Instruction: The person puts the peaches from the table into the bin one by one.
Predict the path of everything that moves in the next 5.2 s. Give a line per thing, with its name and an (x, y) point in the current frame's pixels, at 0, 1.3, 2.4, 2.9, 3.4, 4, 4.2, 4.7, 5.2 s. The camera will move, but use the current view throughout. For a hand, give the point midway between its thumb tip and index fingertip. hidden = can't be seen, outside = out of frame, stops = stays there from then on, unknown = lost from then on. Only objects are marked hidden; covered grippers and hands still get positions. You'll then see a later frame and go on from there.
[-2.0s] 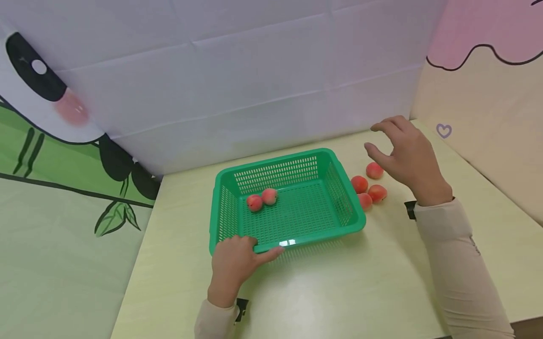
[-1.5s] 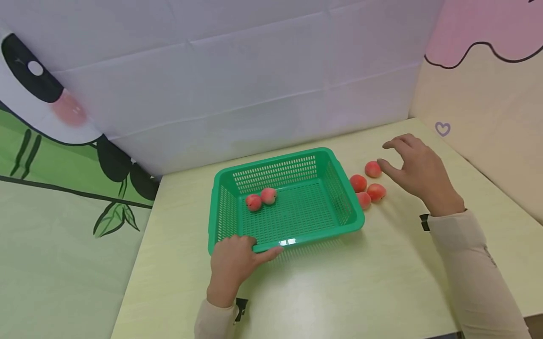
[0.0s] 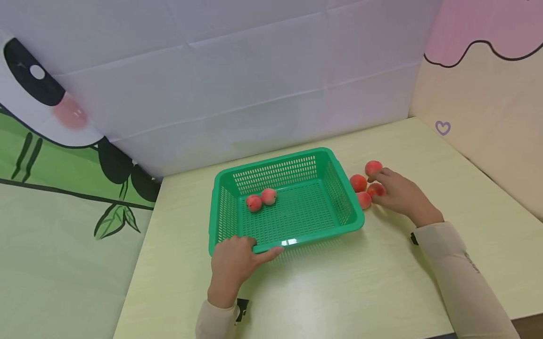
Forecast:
red-orange peach: (376, 191) (380, 196) (385, 188) (378, 190) (370, 187) (354, 174) (350, 169) (336, 166) (325, 162)
right hand: (361, 190) (365, 200) (372, 191) (362, 194) (353, 190) (339, 176) (339, 172) (322, 168) (310, 167)

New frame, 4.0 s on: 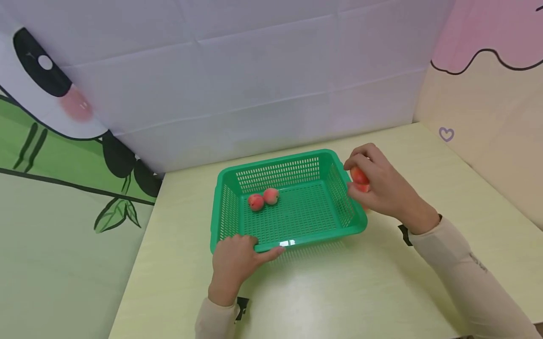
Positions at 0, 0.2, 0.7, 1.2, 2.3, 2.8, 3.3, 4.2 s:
red-orange peach: (360, 175) (356, 170) (342, 167) (332, 162) (311, 154) (306, 159) (299, 163) (289, 152)
right hand: (344, 177) (344, 173) (327, 169) (315, 168) (296, 159) (291, 165) (283, 171) (274, 158)

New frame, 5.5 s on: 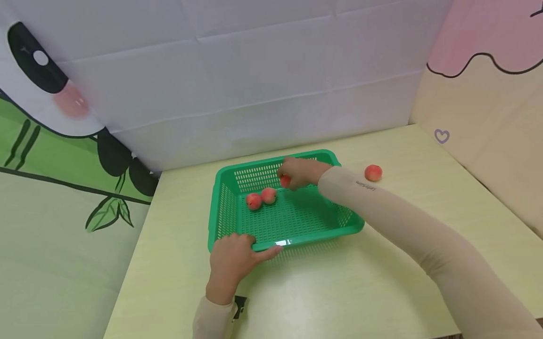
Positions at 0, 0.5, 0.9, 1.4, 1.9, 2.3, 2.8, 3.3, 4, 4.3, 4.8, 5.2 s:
red-orange peach: (287, 181) (286, 185) (285, 186) (285, 189) stops
right hand: (281, 185) (278, 187) (275, 186) (278, 192) (275, 191) (274, 190) (276, 182) (313, 151) (359, 157) (358, 165) (356, 175) (358, 181)

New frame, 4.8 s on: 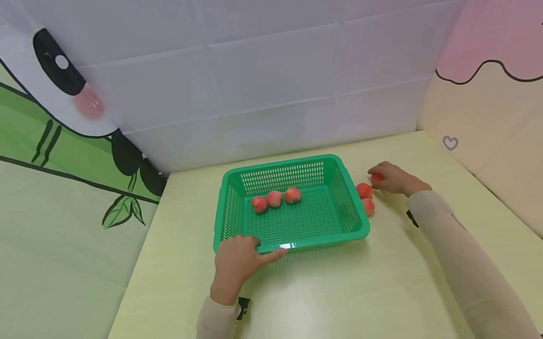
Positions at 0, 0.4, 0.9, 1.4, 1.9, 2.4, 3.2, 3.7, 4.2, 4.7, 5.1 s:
red-orange peach: (378, 178) (378, 181) (379, 175) (368, 164) (353, 149) (320, 146) (294, 147) (295, 168) (303, 173) (312, 187) (312, 190)
right hand: (362, 179) (364, 186) (365, 182) (368, 169) (338, 155) (305, 152) (280, 151) (285, 170) (301, 179) (304, 185) (304, 186)

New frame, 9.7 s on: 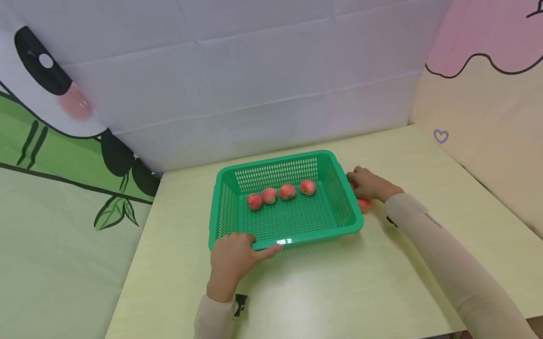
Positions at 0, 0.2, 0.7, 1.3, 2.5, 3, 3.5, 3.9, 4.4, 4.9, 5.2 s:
red-orange peach: (354, 186) (354, 185) (354, 184) hidden (351, 150) (311, 149) (286, 151) (275, 157) (262, 166) (255, 175) (250, 181)
right hand: (338, 188) (338, 188) (340, 187) (357, 175) (341, 158) (296, 152) (271, 154) (260, 162) (252, 167) (244, 177) (238, 184)

